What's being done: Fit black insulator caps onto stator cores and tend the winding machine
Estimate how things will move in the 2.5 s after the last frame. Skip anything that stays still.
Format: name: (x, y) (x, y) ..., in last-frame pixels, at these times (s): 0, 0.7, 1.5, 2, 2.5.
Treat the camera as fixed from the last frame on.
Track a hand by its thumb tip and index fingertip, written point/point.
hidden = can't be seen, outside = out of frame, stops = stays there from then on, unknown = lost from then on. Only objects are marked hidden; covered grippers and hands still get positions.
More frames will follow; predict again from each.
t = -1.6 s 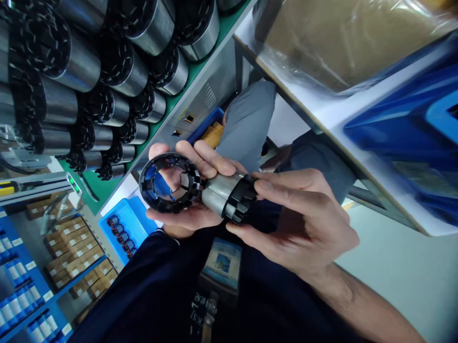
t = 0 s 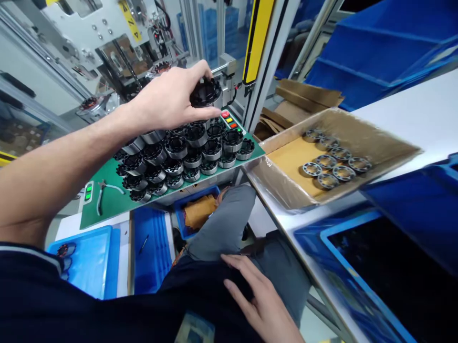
steel stator core with black caps: (205, 93) (218, 121) (217, 126) (216, 130) (216, 130)
left hand: (222, 114)/(214, 90) (224, 137)/(221, 115) (226, 128)/(205, 106) (100, 140)/(96, 128) (102, 204)/(101, 206)
right hand: (225, 280)/(218, 258) (218, 293)/(208, 269) (217, 293)/(205, 272) (227, 312)/(212, 285) (227, 300)/(212, 276)

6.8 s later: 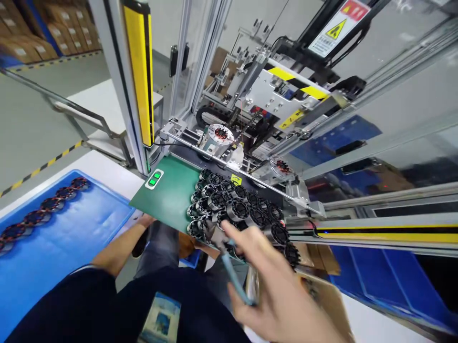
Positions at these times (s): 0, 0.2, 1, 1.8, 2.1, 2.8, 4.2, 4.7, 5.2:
blue-handled cutting pliers: (229, 264) (167, 254) (84, 229) hidden hidden (89, 228) stops
copper-wound stator: (221, 134) (221, 134) (221, 134) (223, 132) (222, 133) (177, 172) (178, 168) stops
copper-wound stator: (282, 167) (282, 167) (282, 167) (280, 164) (286, 161) (306, 151) (187, 177) stops
steel stator core with black caps: hidden hidden hidden hidden hidden hidden (263, 224) (302, 253) (305, 271)
steel stator core with black caps: hidden hidden hidden hidden hidden hidden (234, 205) (277, 253) (271, 265)
right hand: (227, 279)/(218, 219) (168, 276)/(172, 234) (205, 324)/(192, 289) (269, 176)/(272, 174) unknown

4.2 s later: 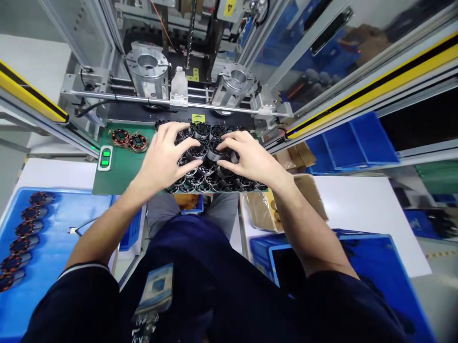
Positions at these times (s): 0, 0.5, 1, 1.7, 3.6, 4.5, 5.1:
steel stator core with black caps: (223, 152) (247, 162) (250, 177) (233, 96) (238, 78) stops
steel stator core with black caps: (188, 148) (222, 174) (218, 186) (182, 150) (147, 151) (146, 167) (148, 49)
left hand: (198, 159)/(197, 145) (224, 199)/(217, 189) (224, 215)/(220, 201) (176, 151)/(174, 161) (143, 149)/(152, 146) (148, 165)/(149, 149) (142, 155)/(137, 145)
right hand: (217, 162)/(215, 152) (247, 195)/(258, 170) (251, 213)/(246, 157) (231, 110)/(231, 81) (217, 44)/(218, 48) (153, 175)/(163, 170) (146, 67)/(148, 42)

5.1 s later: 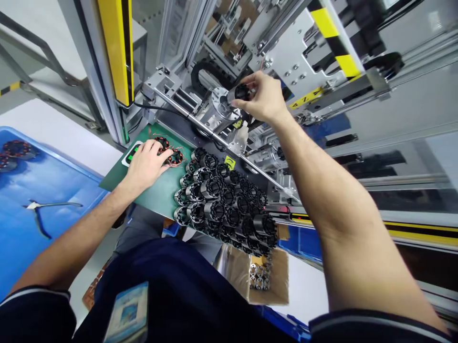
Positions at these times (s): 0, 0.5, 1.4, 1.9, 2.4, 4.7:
steel stator core with black caps: (242, 94) (234, 93) (231, 97) (231, 97) (231, 97) hidden
left hand: (170, 165)/(170, 153) (163, 174)/(162, 162) (154, 176)/(151, 174) (153, 175)/(151, 175) (149, 177)/(151, 173) (201, 244)/(220, 248)
right hand: (227, 103)/(239, 86) (222, 109)/(227, 89) (218, 89)/(224, 78) (216, 44)/(204, 63) (277, 33)/(232, 63) outside

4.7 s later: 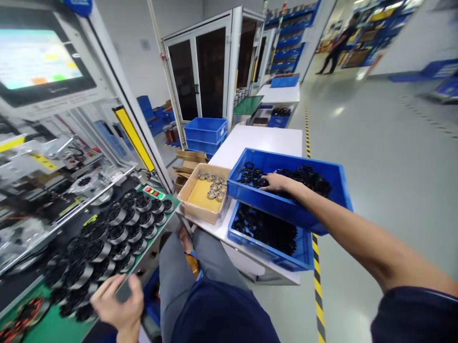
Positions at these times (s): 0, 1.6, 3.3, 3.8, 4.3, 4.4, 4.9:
steel stator core: hidden (199, 218) hidden hidden hidden (176, 247) (167, 247)
steel stator core: hidden (201, 236) hidden hidden hidden (182, 259) (176, 259)
black insulator cap: hidden (287, 176) (182, 246) (185, 248) (182, 246) (182, 245) (172, 246)
black insulator cap: hidden hidden (193, 246) (195, 249) (196, 246) (200, 250) (186, 260)
left hand: (135, 285)/(123, 273) (193, 214)/(202, 217) unknown
right hand: (261, 183)/(262, 177) (275, 171)/(279, 166) (183, 262)/(180, 234) (185, 264)/(181, 235) (186, 260)/(188, 241) (191, 261)/(193, 245) (181, 281)/(182, 254)

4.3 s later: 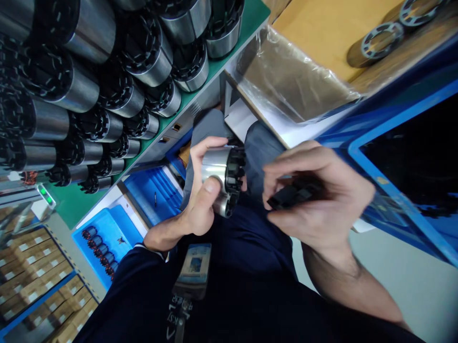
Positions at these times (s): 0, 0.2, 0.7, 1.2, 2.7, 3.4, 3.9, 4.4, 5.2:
steel stator core: hidden (216, 161) (193, 157) (183, 155) (198, 197) (229, 188) (252, 181) (246, 179) (231, 173)
steel stator core: hidden (228, 196) (213, 190) (205, 187) (221, 219) (239, 214) (253, 210) (247, 209) (232, 206)
black insulator cap: (235, 166) (233, 162) (205, 157) (194, 155) hidden hidden hidden hidden (216, 172)
black insulator cap: (293, 194) (287, 194) (235, 194) (224, 189) (233, 209) hidden hidden hidden hidden
black insulator cap: hidden hidden hidden hidden hidden hidden outside (262, 176) (252, 176)
black insulator cap: hidden hidden hidden hidden hidden hidden hidden (266, 208) (252, 202)
right hand: (238, 206)/(261, 165) (243, 195)/(269, 176) (214, 219)/(229, 185) (216, 213)/(224, 183) (216, 213)/(226, 184) (372, 158)/(383, 151) (450, 175)/(445, 171) (250, 199)/(271, 162) (243, 203)/(263, 164)

